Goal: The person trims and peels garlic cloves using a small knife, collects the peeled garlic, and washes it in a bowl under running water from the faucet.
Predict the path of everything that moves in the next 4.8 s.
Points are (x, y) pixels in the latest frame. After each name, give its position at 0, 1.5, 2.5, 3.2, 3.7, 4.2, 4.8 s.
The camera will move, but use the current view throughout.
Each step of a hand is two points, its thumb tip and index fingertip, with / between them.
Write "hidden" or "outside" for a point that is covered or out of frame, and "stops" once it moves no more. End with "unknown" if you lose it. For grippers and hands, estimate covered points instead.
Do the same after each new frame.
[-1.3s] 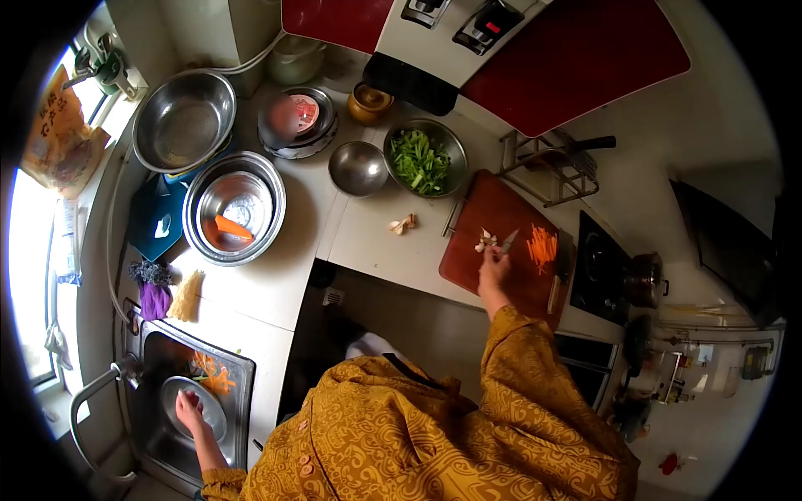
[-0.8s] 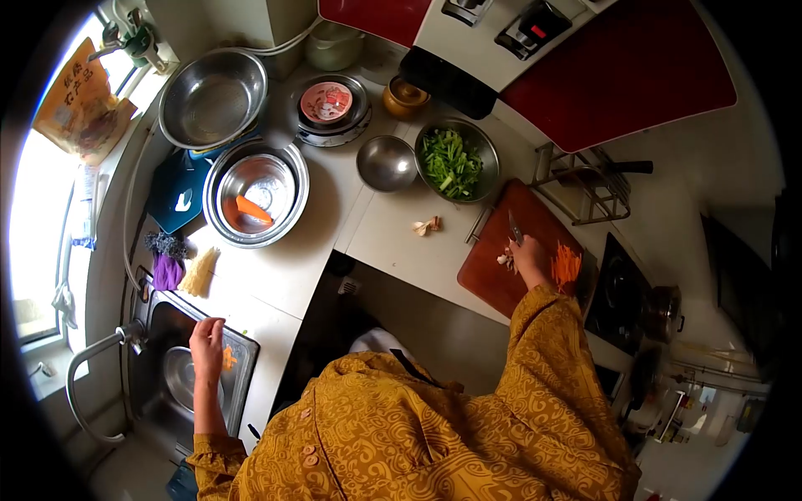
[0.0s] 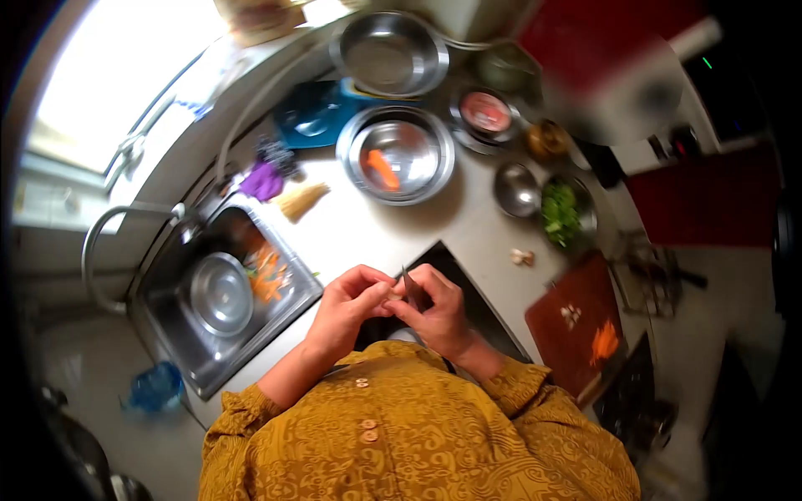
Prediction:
small metal knife: (412, 288) (200, 327) (196, 314) (208, 313) (194, 322) (199, 318) (192, 319)
garlic clove: (393, 293) (206, 360) (192, 351) (193, 350) (198, 353) (203, 352) (195, 351)
left hand: (385, 283)/(389, 283) (199, 362)/(207, 350) (185, 355)/(188, 339) (184, 353)/(190, 340) (202, 357)/(190, 344) (205, 359)/(195, 348) (194, 355)/(190, 348)
right hand: (391, 302)/(404, 290) (200, 349)/(199, 341) (190, 326)/(194, 319) (203, 320)/(203, 317) (187, 342)/(190, 329) (191, 336)/(196, 328) (185, 340)/(187, 325)

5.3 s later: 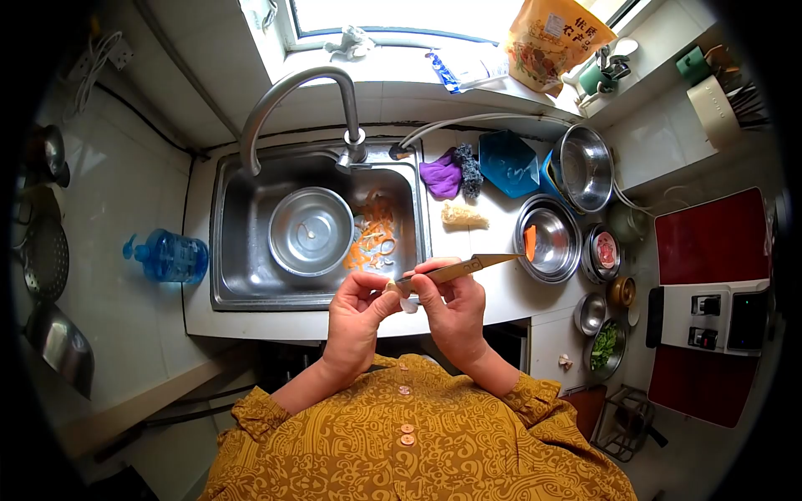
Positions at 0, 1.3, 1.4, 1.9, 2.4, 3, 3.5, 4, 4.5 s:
garlic clove: (392, 288) (402, 300) (404, 300) (399, 297) (406, 294) (389, 279) (398, 288) (395, 300) (386, 297)
right hand: (417, 280)/(420, 270) (429, 281)/(425, 275) (425, 288)/(424, 278) (427, 285)/(423, 273) (443, 265)/(435, 262) (428, 272)/(426, 263) (435, 266)/(431, 256) (419, 276)/(416, 271) (428, 296)/(426, 285)

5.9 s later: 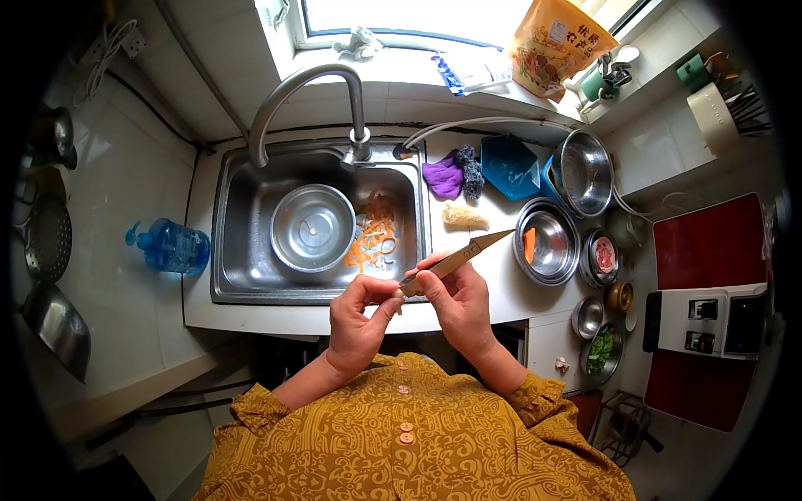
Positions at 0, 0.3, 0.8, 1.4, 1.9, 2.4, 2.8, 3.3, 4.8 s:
small metal knife: (455, 261) (455, 258) (463, 257) (453, 260) (449, 257) (416, 266) (416, 265) (404, 271) (474, 250)
garlic clove: (399, 294) (404, 297) (406, 293) (389, 285) (387, 284) (388, 284) (388, 283) (380, 276) hidden
left hand: (401, 302)/(391, 292) (405, 303)/(397, 295) (410, 301)/(404, 286) (383, 279)/(392, 269) (369, 276)/(382, 272) (373, 280)/(376, 272) (387, 288)/(381, 272) (369, 275)/(376, 267) (402, 255)/(409, 246)
right hand: (423, 276)/(421, 267) (432, 269)/(427, 266) (437, 268)/(431, 262) (427, 270)/(424, 265) (425, 271)/(424, 264) (397, 278)/(394, 282) (399, 273)/(393, 278) (387, 273)/(388, 275) (470, 266)/(474, 257)

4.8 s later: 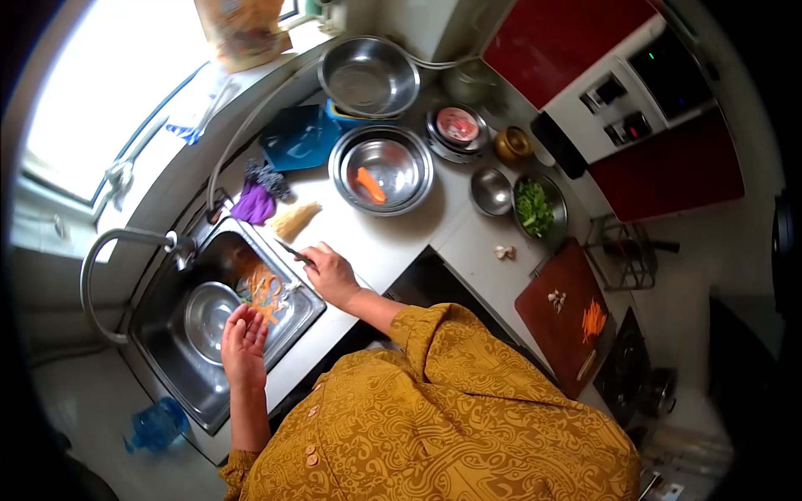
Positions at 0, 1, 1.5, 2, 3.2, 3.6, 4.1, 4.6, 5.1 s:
small metal knife: (297, 254) (517, 251) (517, 256) (568, 299) (319, 283) (297, 273) (256, 315) (260, 309) (267, 300)
garlic clove: hidden hidden hidden (555, 307) (306, 305) (254, 333) (238, 350) (240, 344) (242, 332)
left hand: (238, 320)/(242, 305) (334, 294)/(341, 286) (353, 297)/(358, 290) (360, 300)/(366, 295) (293, 299)/(309, 279) (254, 337)/(259, 313) (243, 358)/(234, 331) (243, 349)/(227, 324) (249, 340)/(228, 317)
right hand: (305, 270)/(303, 259) (510, 255)/(516, 252) (508, 259)/(512, 258) (559, 304)/(567, 303) (320, 305)/(316, 292) (295, 275)/(287, 286) (242, 341)/(238, 324) (242, 329)/(241, 320) (249, 321)/(248, 313)

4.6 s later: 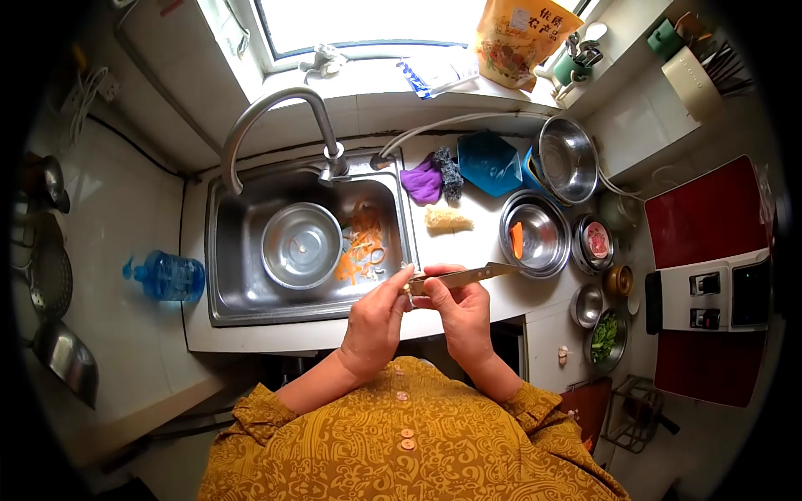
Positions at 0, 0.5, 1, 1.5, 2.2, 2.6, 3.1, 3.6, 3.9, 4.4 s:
small metal knife: (461, 277) (467, 274) (477, 272) (476, 282) (460, 264) (463, 262) (465, 260) (469, 260) (474, 265) (467, 269)
garlic clove: (406, 289) (416, 282) (421, 282) (407, 278) (405, 291) (406, 291) (412, 291) (413, 294) (408, 278) (398, 284)
left hand: (402, 296)/(410, 266) (412, 291)/(418, 261) (424, 289)/(430, 269) (408, 284)/(410, 260) (407, 299)/(404, 293) (407, 297)/(404, 291) (413, 296)/(409, 292) (409, 294)/(410, 288) (400, 282)/(402, 271) (379, 272)/(392, 268)

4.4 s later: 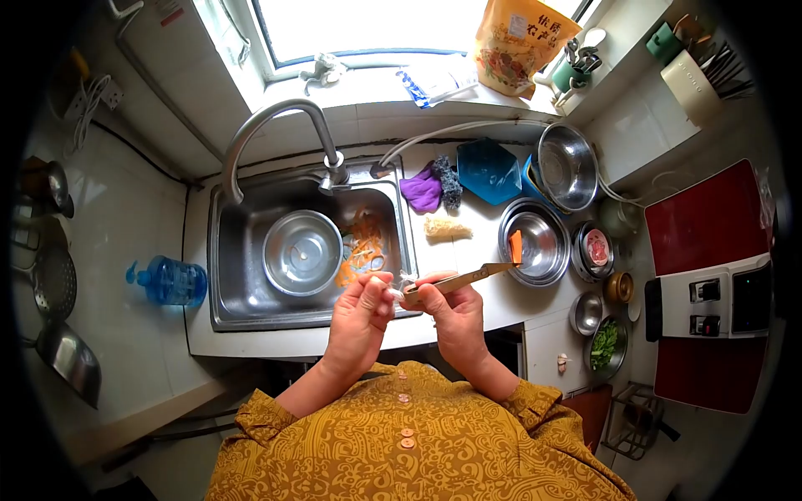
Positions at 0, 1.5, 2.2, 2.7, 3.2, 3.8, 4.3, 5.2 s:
left hand: (374, 282)/(387, 278) (383, 287)/(398, 277) (398, 294)/(398, 278) (399, 299)/(400, 287) (386, 285)/(393, 271) (400, 293)/(403, 268) (401, 299)/(406, 280) (400, 300)/(402, 280)
right hand: (426, 289)/(418, 283) (431, 277)/(431, 268) (421, 278)/(414, 271) (422, 278)/(418, 273) (427, 279)/(432, 267) (421, 280)/(422, 267) (411, 284)/(413, 275) (412, 282)/(410, 275)

